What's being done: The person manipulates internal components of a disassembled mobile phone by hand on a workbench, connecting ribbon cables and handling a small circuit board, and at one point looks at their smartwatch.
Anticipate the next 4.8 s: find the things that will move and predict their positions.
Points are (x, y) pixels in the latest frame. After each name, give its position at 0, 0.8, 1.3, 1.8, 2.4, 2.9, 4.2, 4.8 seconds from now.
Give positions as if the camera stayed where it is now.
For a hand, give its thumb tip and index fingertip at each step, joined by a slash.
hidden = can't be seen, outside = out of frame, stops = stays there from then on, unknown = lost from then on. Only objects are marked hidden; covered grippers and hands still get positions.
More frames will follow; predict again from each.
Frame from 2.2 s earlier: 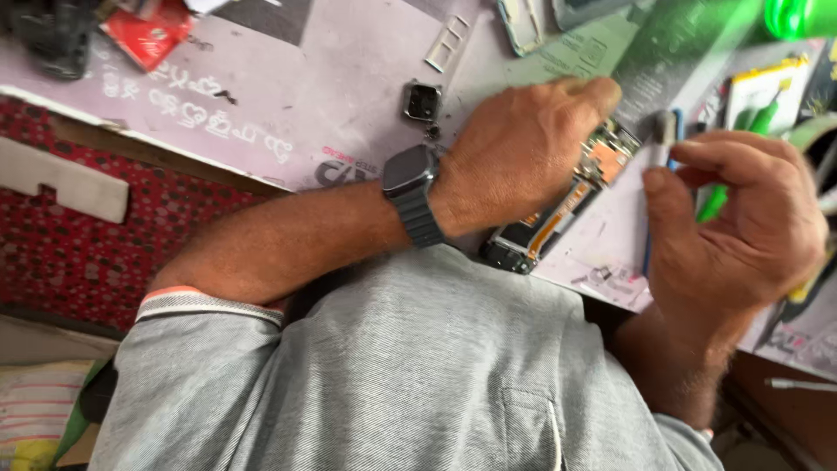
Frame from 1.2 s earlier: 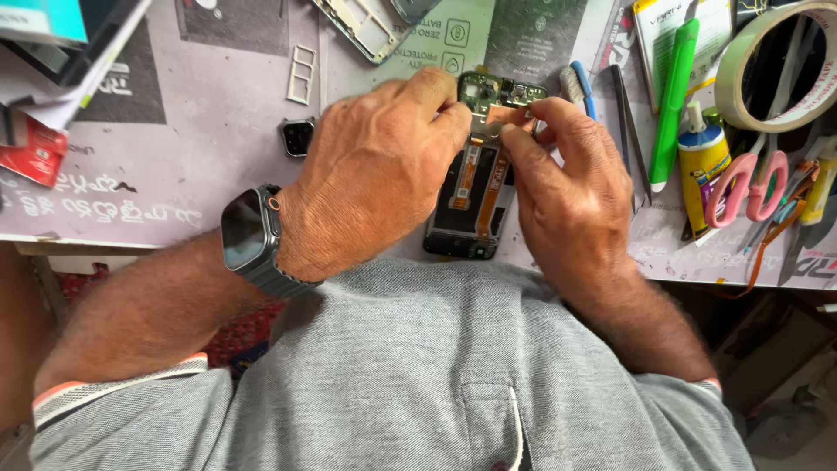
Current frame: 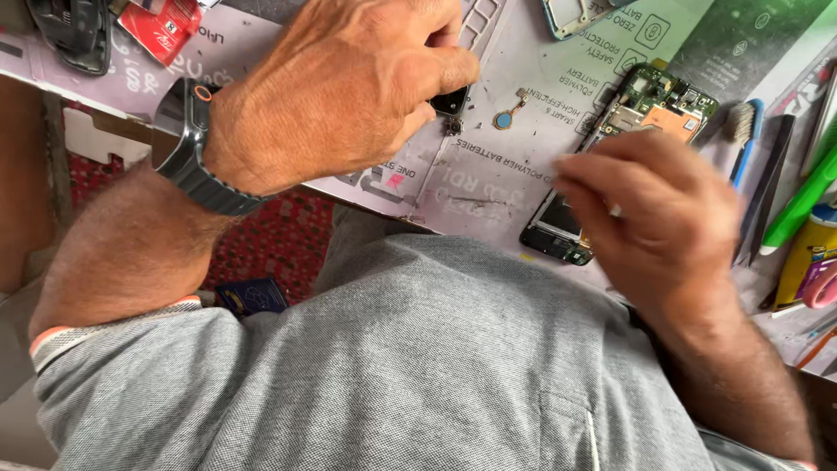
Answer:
small camera module with flex connector: (451, 127) (455, 124) (451, 126) (462, 116) (478, 100) (487, 98) (504, 113) (506, 118)
left hand: (429, 100)/(449, 81) (438, 91)/(447, 62) (437, 86)/(445, 65) (445, 92)/(447, 55) (460, 102)/(473, 74) (447, 83)/(458, 79) (487, 108)/(493, 93) (476, 107)/(502, 65)
right hand: (561, 176)/(574, 169) (461, 140)/(464, 119) (461, 142)/(464, 121) (461, 146)/(471, 132) (501, 142)/(509, 133) (505, 127)/(505, 111) (515, 126)/(517, 108) (515, 125)/(518, 110)

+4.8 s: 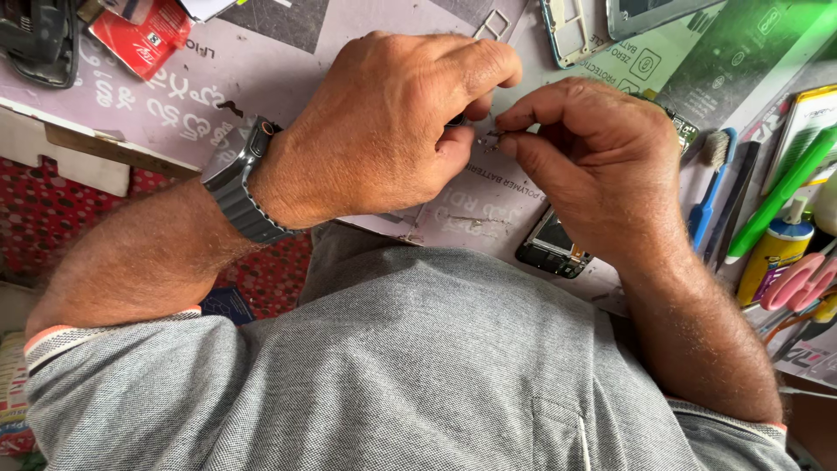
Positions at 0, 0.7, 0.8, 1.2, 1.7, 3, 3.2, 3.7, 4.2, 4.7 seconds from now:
small camera module with flex connector: (494, 132) (498, 121) (497, 121) (493, 124) (490, 124) (511, 130) (509, 132) (505, 129) stops
left hand: (468, 122)/(496, 84) (498, 123)/(503, 97) (499, 120)/(503, 97) (494, 115)/(509, 94) (478, 107)/(490, 96) (500, 120)/(504, 120) (501, 122)/(503, 122) (507, 126)/(501, 118) (474, 91)/(515, 64) (491, 123)/(511, 75)
right hand: (504, 139)/(508, 126) (509, 136)/(512, 108) (506, 134)/(504, 114) (503, 129)/(501, 110) (512, 134)/(511, 115) (519, 136)/(503, 133) (516, 135)/(506, 137) (519, 128)/(511, 134) (512, 134)/(509, 125) (510, 134)/(509, 131)

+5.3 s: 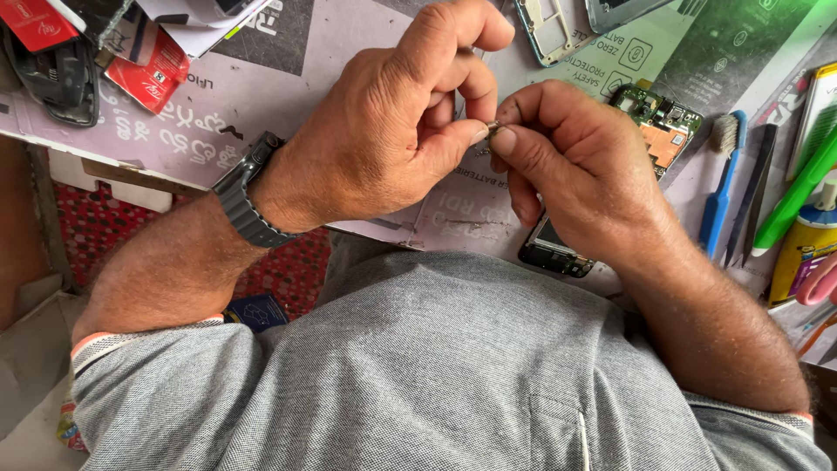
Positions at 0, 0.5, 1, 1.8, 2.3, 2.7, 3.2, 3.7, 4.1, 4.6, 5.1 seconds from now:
small camera module with flex connector: (493, 127) (490, 128) (497, 123) hidden hidden hidden hidden (527, 100) (533, 117) (531, 111) (523, 124)
left hand: (475, 125)/(489, 30) (462, 117)/(483, 53) (493, 137)/(499, 114) (634, 31)/(606, 13) (652, 35)/(626, 9) (650, 41)/(623, 20) (645, 51)/(622, 30) (525, 109)/(522, 108) (522, 123)/(525, 122) (511, 120)/(525, 99) (522, 147)/(524, 116)
right hand: (500, 134)/(495, 133) (500, 135)/(499, 132) (511, 133)/(507, 131) (456, 200)/(512, 135) (493, 169)/(547, 129) (529, 175)/(556, 136) (558, 168)/(567, 159) (539, 165)/(564, 111) (539, 142)/(547, 109) (539, 126)/(549, 108) (528, 129)/(550, 133)

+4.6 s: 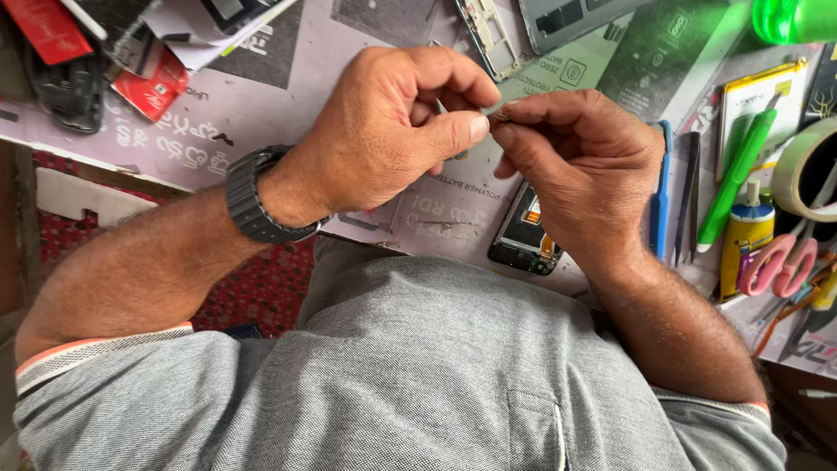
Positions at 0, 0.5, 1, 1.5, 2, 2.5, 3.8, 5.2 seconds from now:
small camera module with flex connector: (497, 116) (490, 128) (493, 138) (453, 161) (375, 278) (539, 166) (624, 175) (565, 217)
opened phone body with orange ribbon cables: (536, 222) (536, 222) (536, 222) (536, 222) (536, 222) (536, 222) (536, 222) (585, 200)
left hand: (479, 125)/(490, 106) (490, 149)/(489, 120) (485, 152)/(491, 131) (435, 162)/(443, 151) (366, 285)/(364, 272) (533, 178)/(530, 162) (582, 192)/(589, 162) (564, 205)/(531, 111)
right hand: (505, 130)/(513, 113) (495, 134)/(514, 135) (503, 146)/(525, 107) (473, 182)/(471, 163) (385, 285)/(379, 271) (553, 171)/(565, 161) (646, 183)/(643, 166) (567, 235)/(578, 224)

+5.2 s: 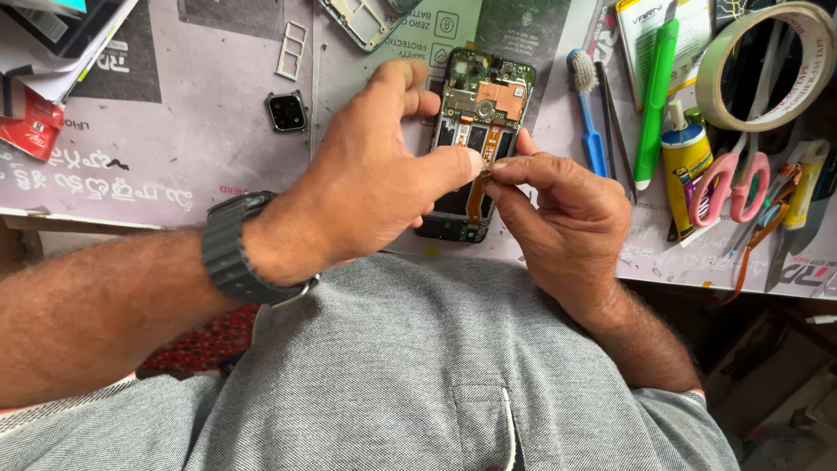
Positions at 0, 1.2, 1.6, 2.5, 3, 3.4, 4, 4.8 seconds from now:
small camera module with flex connector: (487, 170) (503, 90) (489, 92) (514, 77) (493, 82) (489, 85) (484, 88) (489, 92)
green phone circuit board with copper shield: (488, 92) (493, 19) (484, 22) (485, 31) (474, 44) (473, 45) (473, 49) (489, 47)
opened phone body with orange ribbon cables: (475, 147) (472, 123) (468, 131) (475, 148) stops
left hand: (466, 156)/(421, 61) (468, 72)/(473, 65) (481, 86)/(475, 83) (475, 81)/(462, 26) (459, 79)/(483, 66) (462, 66)/(483, 66) (459, 71)/(472, 63) (475, 88)/(478, 49)
right hand: (494, 189)/(500, 174) (501, 98)/(520, 80) (481, 99)/(508, 59) (503, 85)/(527, 71) (500, 92)/(509, 74) (498, 93)/(504, 78) (495, 92)/(501, 80) (510, 102)/(517, 72)

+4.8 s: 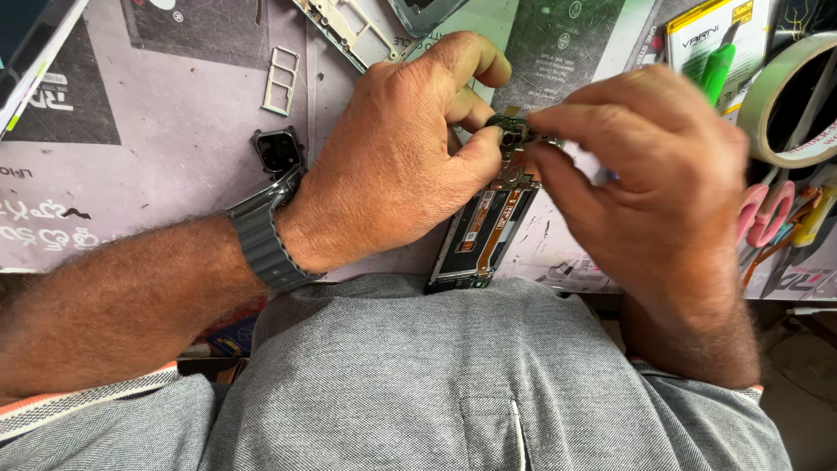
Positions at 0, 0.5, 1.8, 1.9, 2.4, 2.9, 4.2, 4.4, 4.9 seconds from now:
left hand: (494, 129)/(500, 84) (491, 133)/(503, 83) (479, 123)/(498, 87) (483, 114)/(503, 79) (472, 114)/(497, 75) (490, 127)/(501, 62) (480, 121)/(492, 67) (480, 123)/(492, 69) (489, 117)/(503, 70)
right hand: (535, 148)/(548, 121) (521, 163)/(548, 121) (543, 145)/(539, 140) (543, 146)/(541, 141) (537, 145)/(535, 139) (531, 137)/(533, 135) (488, 182)/(513, 139) (520, 165)/(540, 145) (519, 150)/(534, 143)

